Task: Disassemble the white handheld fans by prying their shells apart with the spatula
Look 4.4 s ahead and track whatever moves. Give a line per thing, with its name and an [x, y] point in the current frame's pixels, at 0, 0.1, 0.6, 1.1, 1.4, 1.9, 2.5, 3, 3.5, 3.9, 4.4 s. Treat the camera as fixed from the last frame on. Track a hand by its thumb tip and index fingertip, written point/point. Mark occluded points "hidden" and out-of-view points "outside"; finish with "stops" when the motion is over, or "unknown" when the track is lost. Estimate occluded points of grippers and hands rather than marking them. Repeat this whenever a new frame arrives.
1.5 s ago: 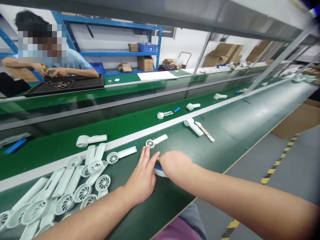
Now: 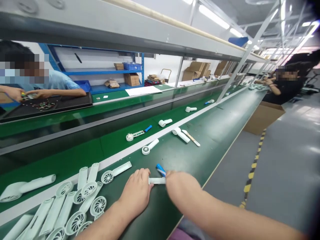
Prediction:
white plastic spatula: hidden [174, 162] [173, 169] [172, 176] [171, 181] [172, 184] [170, 185] hidden hidden hidden hidden
white handheld fan: [157, 176] [152, 171] [62, 144] [62, 144] [62, 144] [62, 144] [62, 144] [62, 144] hidden hidden hidden
white handheld fan: [26, 187] [26, 187] [2, 202] [110, 181] [154, 183] [155, 181] [156, 178] [156, 178] [151, 179] [146, 170] [149, 165]
left hand: [149, 184]/[151, 178] [143, 176]/[146, 172] [21, 190]/[18, 181] [102, 190]/[108, 178] [147, 184]/[148, 182] [149, 187]/[152, 180] [146, 182]/[150, 172] [146, 182]/[150, 169] [148, 179]/[148, 166] [145, 187]/[154, 168] [139, 171]/[142, 163]
right hand: [177, 183]/[171, 180] [186, 172]/[179, 170] unknown

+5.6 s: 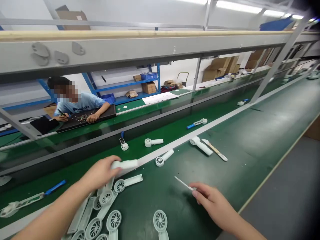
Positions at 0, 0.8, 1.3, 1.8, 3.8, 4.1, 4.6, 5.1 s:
white plastic spatula: [184, 184] [189, 194] [185, 188] [192, 199] hidden [167, 169] [168, 169] [172, 173]
white handheld fan: [125, 165] [170, 188] [169, 188] [169, 188] hidden [164, 173] [167, 182] [167, 182]
white handheld fan: [154, 142] [154, 142] [154, 142] [154, 142] [154, 142] [154, 142] [154, 142] [116, 161]
left hand: [121, 168]/[120, 163] [161, 187]/[167, 181] [160, 188]/[165, 177] [161, 188]/[164, 172] unknown
right hand: [194, 188]/[188, 189] [207, 200]/[203, 201] [214, 207]/[204, 201] [204, 205]/[204, 209] unknown

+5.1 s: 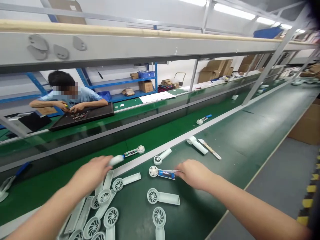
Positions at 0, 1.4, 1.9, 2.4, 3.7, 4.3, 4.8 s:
white plastic spatula: [170, 171] hidden hidden hidden [187, 176] [187, 172] [194, 171]
white handheld fan: [162, 173] [162, 173] [162, 173] hidden [111, 154] stops
white handheld fan: [114, 161] hidden hidden [169, 151] [169, 183] [182, 172] [190, 169]
white fan shell with grille: [163, 197] [163, 197] [163, 197] [163, 197] [163, 197] [133, 205] hidden
left hand: [110, 167]/[113, 161] [156, 186]/[160, 182] [166, 180]/[166, 180] [159, 152]/[162, 149] [161, 188]/[165, 179] [144, 235]/[144, 230] [163, 165]/[166, 157]

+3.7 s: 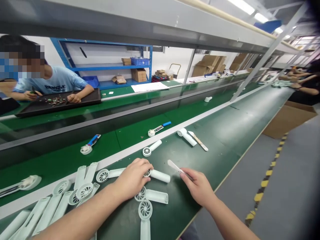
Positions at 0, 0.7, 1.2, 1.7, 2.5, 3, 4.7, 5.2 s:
white plastic spatula: [176, 167] [176, 163] [183, 162] [178, 164] [185, 185] [187, 187] hidden hidden
white handheld fan: [157, 175] [171, 163] [180, 160] [177, 163] [166, 170] [163, 170] [158, 171] [146, 164]
white fan shell with grille: [151, 148] [151, 148] [154, 145] [140, 157] [111, 183] stops
white fan shell with grille: [151, 196] [118, 198] hidden hidden hidden hidden hidden hidden
left hand: [149, 179]/[153, 171] [129, 226]/[129, 222] [152, 156]/[156, 149] unknown
right hand: [182, 174]/[179, 173] [178, 171]/[179, 173] [185, 169]/[187, 171] [183, 174]/[181, 168] [196, 190]/[193, 191] [198, 191]/[196, 192] [187, 174]/[182, 176] [150, 166]/[158, 171]

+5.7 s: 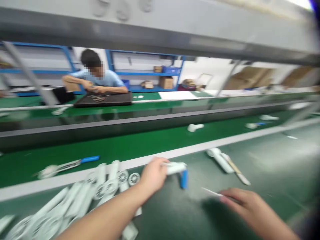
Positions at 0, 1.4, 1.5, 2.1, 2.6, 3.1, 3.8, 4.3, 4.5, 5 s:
white plastic spatula: [213, 193] [219, 191] [220, 191] [220, 201] [213, 206] [212, 209] [212, 213] hidden hidden hidden
white handheld fan: [173, 169] [156, 138] [156, 138] [156, 138] [156, 138] [156, 138] hidden hidden hidden hidden
white handheld fan: [195, 127] [203, 134] [206, 149] [211, 189] [200, 193] [193, 192] [192, 192] [195, 193] [193, 194] [191, 193]
left hand: [165, 165]/[170, 161] [190, 135]/[188, 134] [189, 143]/[189, 145] [180, 191]/[183, 199] [180, 198]/[181, 185] [178, 194]/[177, 188] [179, 194]/[178, 189] [179, 193]/[182, 182] [178, 192]/[186, 178] [173, 191]/[178, 172]

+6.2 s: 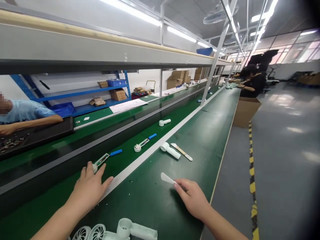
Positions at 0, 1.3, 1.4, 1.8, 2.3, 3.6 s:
white plastic spatula: [168, 179] [166, 205] [167, 212] [170, 213] [166, 214] hidden
white handheld fan: [170, 151] [139, 221] [142, 217] [145, 217] [146, 217] [136, 209]
left hand: [113, 177]/[106, 165] [122, 233]/[133, 220] [129, 228]/[137, 215] [135, 221]/[137, 204] [135, 221]/[138, 199] [131, 211]/[133, 189]
right hand: [175, 183]/[172, 186] [177, 205]/[175, 205] [177, 212]/[176, 212] [180, 212]/[184, 219] [176, 216]/[183, 222] unknown

